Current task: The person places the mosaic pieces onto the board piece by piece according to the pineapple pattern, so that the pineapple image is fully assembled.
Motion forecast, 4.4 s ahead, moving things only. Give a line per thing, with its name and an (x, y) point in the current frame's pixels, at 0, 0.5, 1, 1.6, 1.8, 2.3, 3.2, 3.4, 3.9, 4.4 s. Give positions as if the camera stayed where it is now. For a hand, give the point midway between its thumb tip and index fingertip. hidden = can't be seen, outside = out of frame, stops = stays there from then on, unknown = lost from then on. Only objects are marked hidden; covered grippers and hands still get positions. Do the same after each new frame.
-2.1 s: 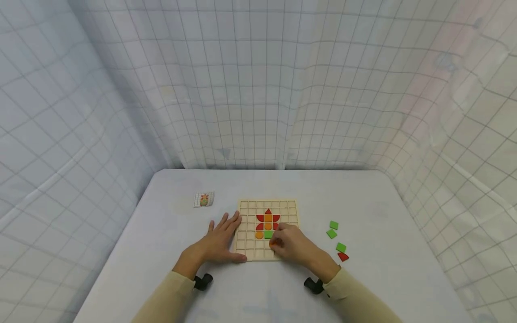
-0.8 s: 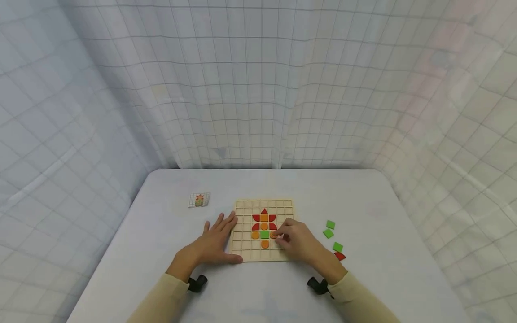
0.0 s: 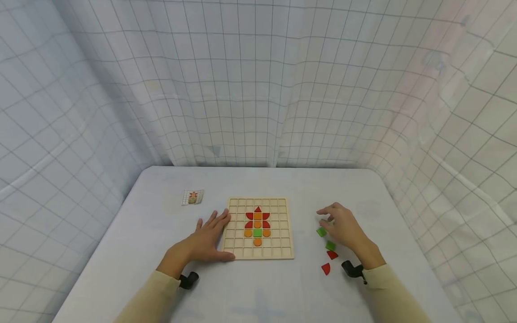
green square mosaic piece: (324, 223) (324, 222) (323, 223) (324, 222) (321, 220) (308, 224) (281, 239) (276, 242) (270, 242) (268, 243)
right hand: (310, 219) (312, 223) (313, 224) (313, 221) (311, 220) (299, 225) (273, 240) (268, 242) (261, 245) (259, 245)

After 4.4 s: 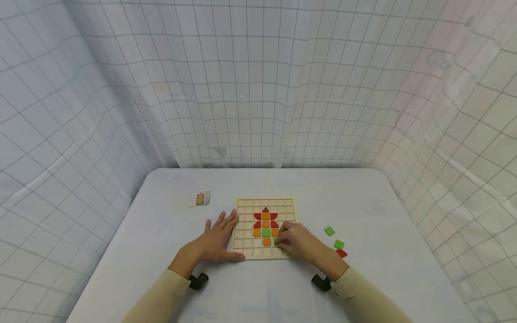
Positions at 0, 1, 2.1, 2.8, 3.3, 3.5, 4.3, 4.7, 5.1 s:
green square mosaic piece: (330, 231) (330, 231) hidden (329, 230) (329, 230) (327, 231) (301, 232) (281, 234) (265, 240)
right hand: (268, 245) (268, 244) (302, 226) (314, 231) (316, 232) (315, 231) (292, 232) (272, 239) (256, 244)

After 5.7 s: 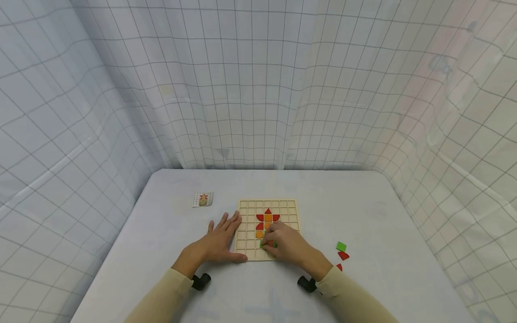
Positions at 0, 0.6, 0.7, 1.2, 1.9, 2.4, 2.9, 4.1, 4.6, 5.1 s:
green square mosaic piece: (341, 247) (341, 247) (341, 247) (341, 247) (341, 247) (341, 247) (341, 247) (335, 241) (323, 239) (303, 244)
right hand: (255, 247) (250, 248) (250, 248) (257, 246) (297, 241) (322, 242) (333, 248) (326, 243) (314, 241) (293, 245)

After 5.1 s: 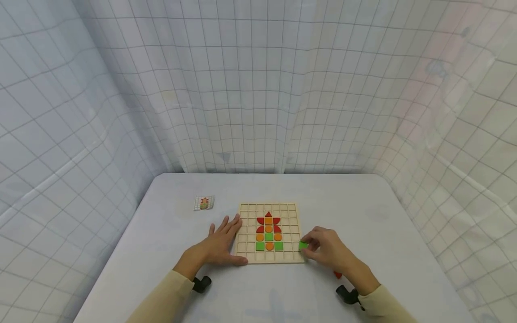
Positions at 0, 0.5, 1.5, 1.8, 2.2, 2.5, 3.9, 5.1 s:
green square mosaic piece: (304, 246) (285, 250) (272, 256) stops
red quarter-circle mosaic piece: (338, 274) (338, 274) (338, 274) (338, 274) (338, 274) hidden (336, 268) (302, 254)
right hand: (294, 248) (275, 252) (264, 258) (261, 259) (264, 257) (286, 251) (324, 272) (292, 256)

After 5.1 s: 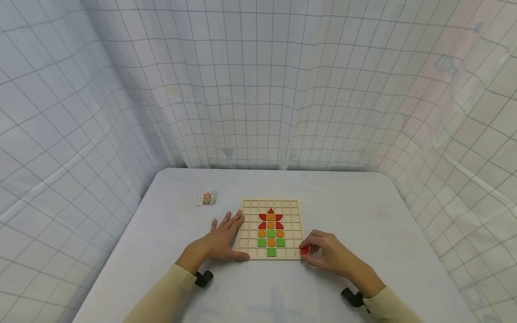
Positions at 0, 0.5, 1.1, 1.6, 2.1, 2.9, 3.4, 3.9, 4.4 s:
red quarter-circle mosaic piece: (305, 251) (294, 251) (285, 252) (281, 253) stops
right hand: (294, 254) (282, 253) (274, 255) (270, 256) (272, 253) (295, 247) (330, 248) (339, 255) (337, 256)

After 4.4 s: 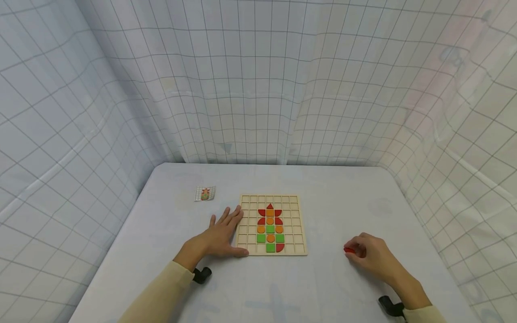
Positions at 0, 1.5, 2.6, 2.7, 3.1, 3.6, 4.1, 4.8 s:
red quarter-circle mosaic piece: (350, 250) (326, 241) (294, 243) (292, 242) (283, 244) (276, 246) (265, 250) (262, 249)
right hand: (337, 252) (314, 244) (283, 245) (281, 244) (273, 246) (263, 249) (255, 253) (253, 254)

